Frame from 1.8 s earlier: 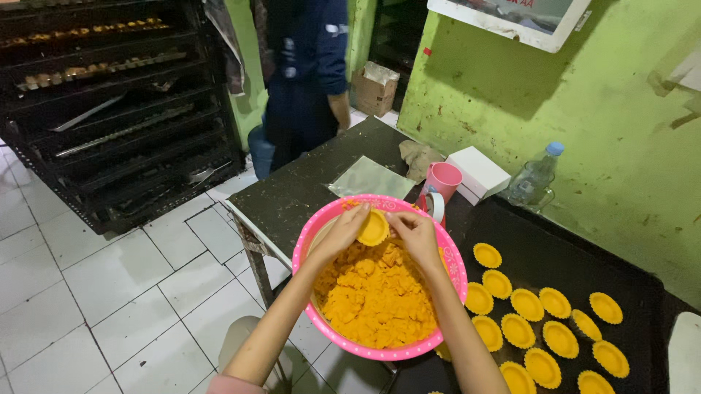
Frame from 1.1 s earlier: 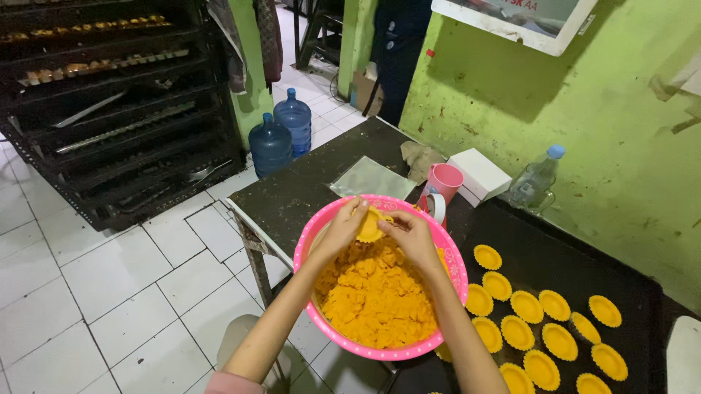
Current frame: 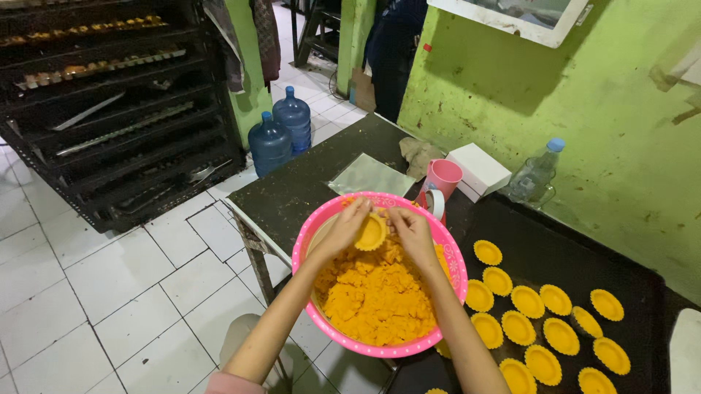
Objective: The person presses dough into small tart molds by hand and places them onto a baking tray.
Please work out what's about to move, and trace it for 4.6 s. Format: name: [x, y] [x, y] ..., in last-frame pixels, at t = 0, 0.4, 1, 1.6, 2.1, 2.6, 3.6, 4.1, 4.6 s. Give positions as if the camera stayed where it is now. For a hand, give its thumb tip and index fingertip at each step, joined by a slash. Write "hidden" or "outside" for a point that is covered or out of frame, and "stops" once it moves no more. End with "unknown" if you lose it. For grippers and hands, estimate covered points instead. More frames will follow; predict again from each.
dough-lined fluted tart mold: [370, 232] [371, 227] [498, 296] outside stops
fluted metal tart mold: hidden hidden outside outside outside [486, 350] [352, 208] [360, 216] [373, 231]
lump of orange dough: hidden hidden hidden hidden hidden hidden [381, 306] [399, 316] [424, 277]
left hand: [373, 205]/[380, 215] [350, 192]/[375, 206] [347, 195]/[380, 199] [369, 199]/[392, 204] [367, 203]/[393, 214] [384, 219]/[405, 246] [356, 189]/[361, 194] [365, 194]/[370, 202] [371, 200]/[376, 211]
right hand: [386, 210]/[381, 219] [391, 210]/[385, 202] [468, 305]/[477, 265] outside outside [477, 367]/[486, 315] [359, 324]/[360, 297] [374, 331]/[383, 306] [407, 274]/[407, 281]

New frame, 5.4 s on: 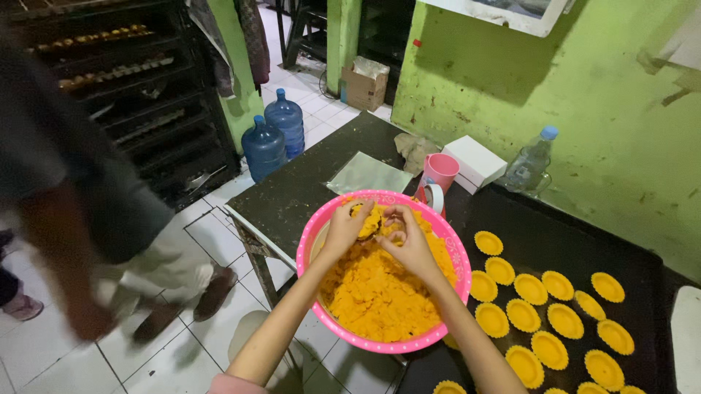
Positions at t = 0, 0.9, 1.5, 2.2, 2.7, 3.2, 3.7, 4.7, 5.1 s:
fluted metal tart mold: [366, 221] [389, 222] [390, 225] [390, 225] [392, 229] [472, 249] [456, 258] [458, 272] [458, 274]
lump of orange dough: [368, 220] [392, 219] [390, 221] [391, 220] [393, 224] [472, 246] [455, 255] [457, 271] [457, 273]
left hand: [377, 201]/[375, 205] [389, 226]/[380, 208] [385, 224]/[382, 210] [380, 227]/[384, 217] [382, 229]/[380, 222] [469, 240]/[459, 227] [444, 252]/[444, 240] [440, 262]/[445, 250] [442, 264]/[446, 250]
right hand: [377, 240]/[387, 210] [396, 220]/[397, 224] [393, 221]/[393, 222] [377, 231]/[385, 215] [385, 235]/[388, 220] [479, 246]/[479, 249] [462, 248]/[461, 247] [453, 262]/[460, 249] [455, 257]/[461, 254]

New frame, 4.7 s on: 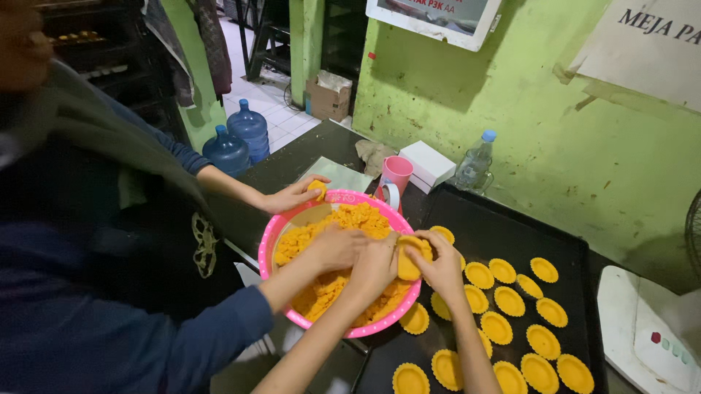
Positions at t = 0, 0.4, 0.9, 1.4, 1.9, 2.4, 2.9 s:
fluted metal tart mold: [411, 257] [411, 258] [409, 258] [406, 261] [410, 261] [397, 254] [405, 286]
lump of orange dough: [411, 257] [411, 258] [409, 258] [406, 261] [410, 261] [397, 254] [405, 286]
left hand: [395, 248]/[399, 238] [396, 251]/[400, 238] [399, 251]/[398, 240] [399, 249]/[396, 242] [400, 252]/[402, 247] [394, 243]/[394, 238] [413, 285]/[415, 288]
right hand: [407, 249]/[413, 236] [408, 244]/[413, 241] [406, 245]/[411, 237] [410, 247]/[412, 239] [410, 250]/[417, 241] [391, 261]/[405, 223] [415, 263]/[411, 249]

